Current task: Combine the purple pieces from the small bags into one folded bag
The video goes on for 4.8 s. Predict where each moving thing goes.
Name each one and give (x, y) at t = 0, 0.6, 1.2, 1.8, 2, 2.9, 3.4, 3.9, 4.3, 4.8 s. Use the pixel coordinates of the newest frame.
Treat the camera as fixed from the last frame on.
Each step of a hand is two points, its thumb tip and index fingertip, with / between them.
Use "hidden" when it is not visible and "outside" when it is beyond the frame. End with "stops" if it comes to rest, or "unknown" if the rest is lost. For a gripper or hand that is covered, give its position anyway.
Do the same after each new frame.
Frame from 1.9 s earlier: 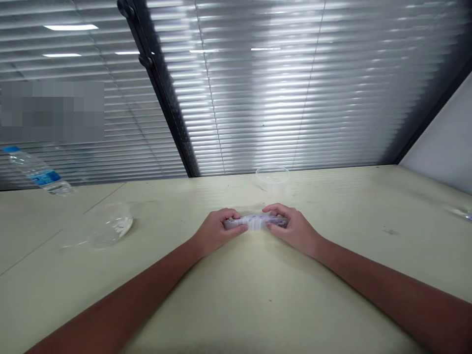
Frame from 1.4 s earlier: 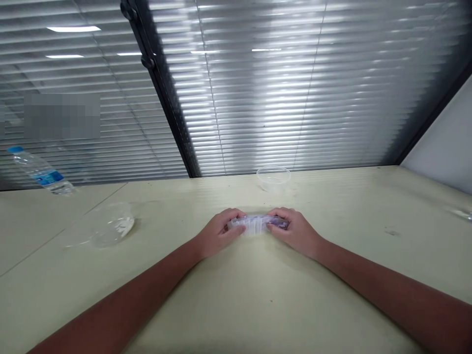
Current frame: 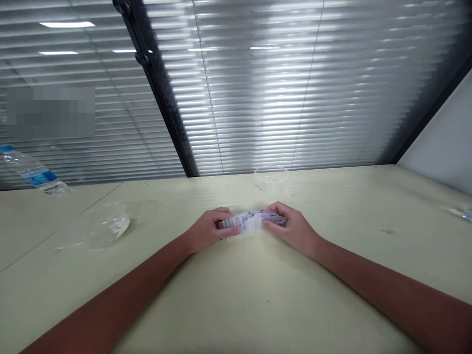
stack of small clear bags with purple pieces: (251, 221) (253, 227) (251, 234) (254, 240) (254, 237) (256, 223) stops
left hand: (242, 231)/(238, 230) (255, 244)/(248, 229) (257, 243)/(249, 237) (263, 247)/(258, 241) (262, 245)/(255, 243) (251, 228)/(245, 228) (245, 228)/(238, 230) (247, 229)/(241, 232) (248, 228)/(239, 235) (249, 233)/(243, 230)
right hand: (266, 223)/(266, 217) (265, 232)/(255, 210) (267, 237)/(251, 218) (262, 247)/(249, 218) (264, 245)/(260, 236) (269, 230)/(268, 228) (269, 228)/(263, 222) stops

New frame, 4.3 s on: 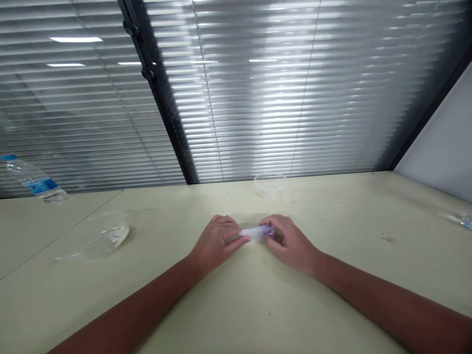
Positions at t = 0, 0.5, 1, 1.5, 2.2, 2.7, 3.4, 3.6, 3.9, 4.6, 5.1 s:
left hand: (249, 237)/(240, 244) (249, 242)/(244, 238) (248, 237)/(238, 242) (247, 237)/(241, 240) (246, 240)/(245, 226) (238, 233)/(239, 233) (233, 230)/(236, 231) (237, 229)/(237, 232) (242, 231)/(243, 234) (250, 247)/(251, 220) (252, 249)/(252, 222)
right hand: (268, 237)/(261, 231) (268, 236)/(264, 233) (267, 239)/(264, 236) (269, 236)/(263, 228) (268, 235)/(264, 232) (268, 232)/(265, 230) (268, 232)/(265, 230) (268, 231)/(265, 230) (269, 231)/(267, 232) (269, 233)/(262, 220) (264, 235)/(269, 236)

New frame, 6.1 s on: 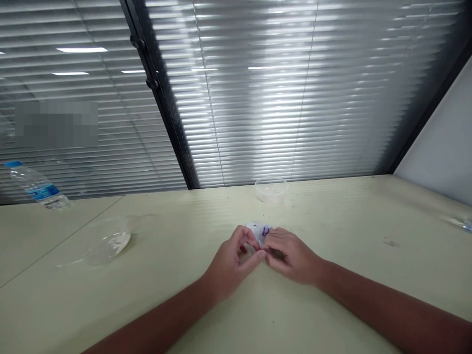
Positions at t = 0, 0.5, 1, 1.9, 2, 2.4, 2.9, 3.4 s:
left hand: (263, 253)/(257, 244) (260, 250)/(258, 258) (259, 249)/(258, 261) (248, 244)/(247, 253) (250, 246)/(248, 256) (255, 250)/(246, 259) (250, 255)/(255, 253) (255, 244)/(252, 251)
right hand: (266, 255)/(273, 259) (260, 259)/(268, 262) (261, 258)/(269, 262) (259, 266)/(254, 228) (259, 272)/(252, 232) (257, 270)/(254, 243) (263, 249)/(264, 251) (260, 259)/(257, 239)

